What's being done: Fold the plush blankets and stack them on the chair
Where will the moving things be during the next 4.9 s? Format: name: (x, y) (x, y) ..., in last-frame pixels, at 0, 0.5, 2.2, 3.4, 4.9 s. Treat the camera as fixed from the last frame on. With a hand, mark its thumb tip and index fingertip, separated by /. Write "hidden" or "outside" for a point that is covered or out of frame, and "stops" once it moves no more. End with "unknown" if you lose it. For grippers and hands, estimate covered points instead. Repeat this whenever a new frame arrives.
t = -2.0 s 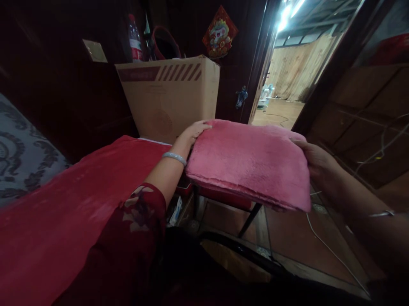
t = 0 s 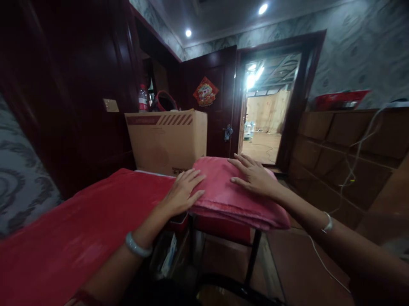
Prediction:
folded pink plush blanket: (231, 187) (220, 194) hidden hidden hidden
red plush blanket: (70, 234) (70, 234) (70, 234) outside outside
left hand: (203, 191)/(207, 177) outside unknown
right hand: (230, 179)/(227, 159) (130, 299)/(114, 283) (78, 289)/(75, 282) unknown

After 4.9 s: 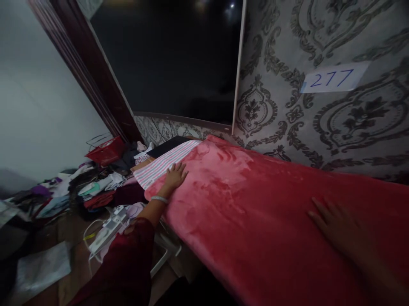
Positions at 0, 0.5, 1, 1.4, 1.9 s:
red plush blanket: (281, 217) (288, 230) (291, 224) (294, 218) (294, 218)
left hand: (187, 171)/(186, 164) (159, 186)/(157, 183) unknown

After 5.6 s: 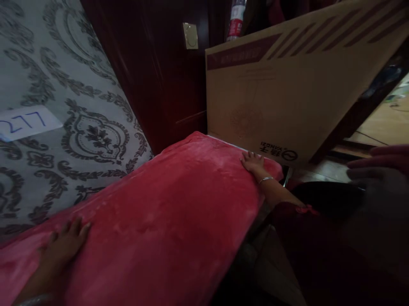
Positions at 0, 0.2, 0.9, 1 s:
right hand: (240, 158)/(242, 154) (236, 168)/(237, 162) (214, 196)/(212, 183) (217, 198)/(213, 185)

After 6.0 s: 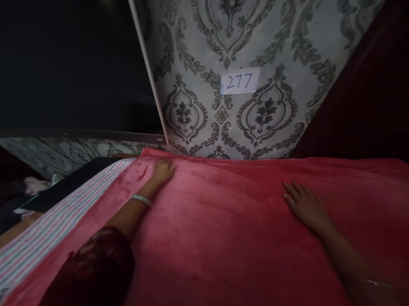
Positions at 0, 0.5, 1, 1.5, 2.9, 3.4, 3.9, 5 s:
left hand: (174, 165)/(173, 163) (200, 167)/(198, 160) (206, 169)/(205, 163) (256, 181)/(250, 169) (249, 179)/(246, 167) (251, 178)/(249, 168) (256, 177)/(256, 173) outside
right hand: (284, 192)/(283, 183) (283, 192)/(281, 183) (282, 190)/(281, 180) (281, 188)/(281, 177) (395, 169)/(394, 167) outside outside outside

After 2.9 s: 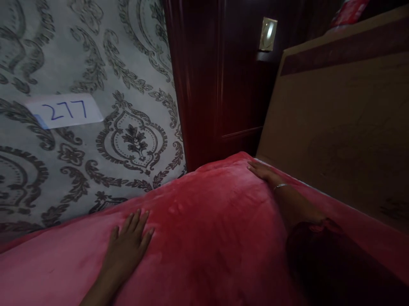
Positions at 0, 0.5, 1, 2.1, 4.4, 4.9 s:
red plush blanket: (160, 255) (160, 255) (160, 255) (160, 255) outside outside
left hand: (146, 232)/(146, 214) (148, 230)/(150, 212) (147, 231)/(155, 218) unknown
right hand: (245, 165)/(246, 162) (289, 182)/(285, 178) (366, 227)/(363, 217) outside outside outside

